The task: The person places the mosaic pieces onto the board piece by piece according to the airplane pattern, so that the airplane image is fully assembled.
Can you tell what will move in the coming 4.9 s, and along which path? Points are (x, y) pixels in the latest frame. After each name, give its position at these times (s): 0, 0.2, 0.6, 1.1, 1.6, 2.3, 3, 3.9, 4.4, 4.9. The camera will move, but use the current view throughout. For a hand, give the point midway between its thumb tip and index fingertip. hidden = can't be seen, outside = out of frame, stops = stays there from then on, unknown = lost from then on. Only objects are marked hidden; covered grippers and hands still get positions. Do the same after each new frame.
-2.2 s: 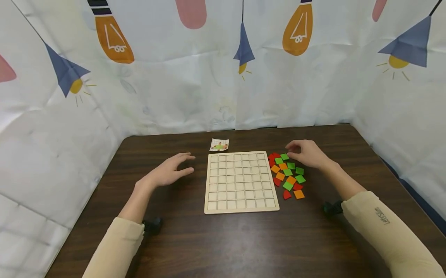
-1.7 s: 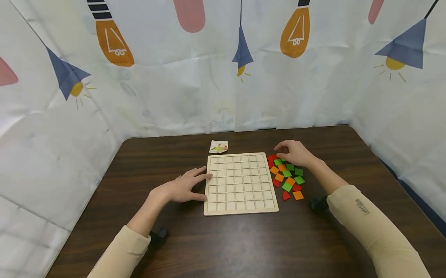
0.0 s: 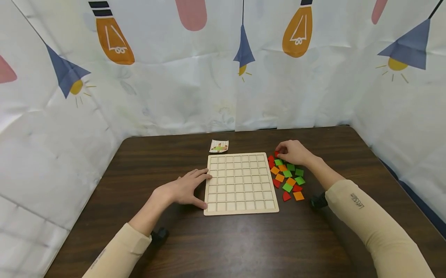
red quarter-circle tile: (277, 154) (277, 154) (276, 153) (273, 154) (267, 163) (262, 170) stops
right hand: (272, 155) (271, 155) (271, 156) (268, 157) (260, 166) (256, 173) (256, 173) (266, 164) (281, 159) (283, 158)

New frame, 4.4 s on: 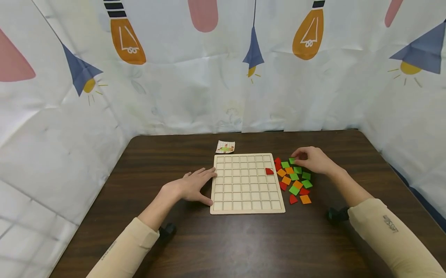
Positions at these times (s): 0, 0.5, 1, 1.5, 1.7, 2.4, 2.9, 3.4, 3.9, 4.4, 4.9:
orange square tile: (289, 171) (289, 171) (289, 171) (291, 167) (291, 168) (291, 167) (291, 166) (291, 164) (289, 164) (281, 167) (275, 173)
right hand: (288, 161) (290, 160) (285, 164) (287, 166) (286, 169) (287, 168) (288, 168) (289, 166) (287, 165) (279, 169) (272, 175)

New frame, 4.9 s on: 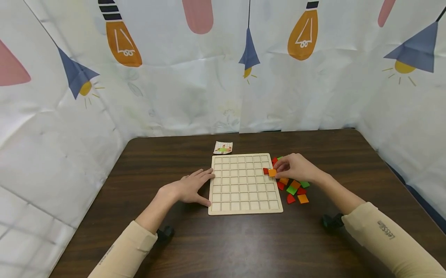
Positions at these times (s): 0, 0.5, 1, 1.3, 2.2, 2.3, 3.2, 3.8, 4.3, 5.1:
right hand: (270, 175) (267, 179) (265, 181) (266, 180) (273, 162) (272, 162) (272, 161) (272, 162) (273, 161) (267, 172)

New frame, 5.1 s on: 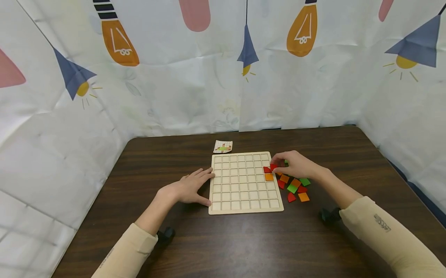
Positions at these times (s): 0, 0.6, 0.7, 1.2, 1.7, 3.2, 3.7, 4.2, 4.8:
red quarter-circle tile: (273, 166) (271, 180) (270, 181) (269, 184) stops
right hand: (267, 171) (264, 184) (264, 186) (263, 189) (268, 181) (290, 156) (289, 158) (289, 159) (276, 169)

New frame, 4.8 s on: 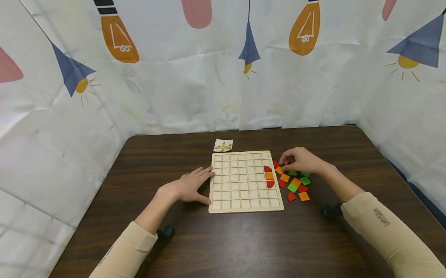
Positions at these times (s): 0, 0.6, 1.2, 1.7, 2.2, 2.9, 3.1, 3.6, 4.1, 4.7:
orange square tile: (279, 170) (282, 167) (282, 168) (280, 166) (269, 168) (262, 175) stops
right hand: (276, 168) (278, 169) (278, 171) (275, 169) (265, 171) (257, 178) (256, 179) (256, 179) (266, 175) (280, 178)

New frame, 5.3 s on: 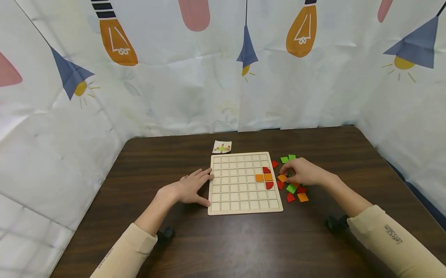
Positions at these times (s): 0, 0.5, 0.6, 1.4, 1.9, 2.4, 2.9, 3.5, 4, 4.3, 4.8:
orange square tile: (282, 178) (282, 175) (281, 175) (272, 175) (266, 180) (263, 184) (261, 186) stops
right hand: (278, 180) (278, 179) (278, 178) (269, 178) (263, 184) (259, 187) (257, 189) (257, 187) (271, 172) (279, 164) (288, 159)

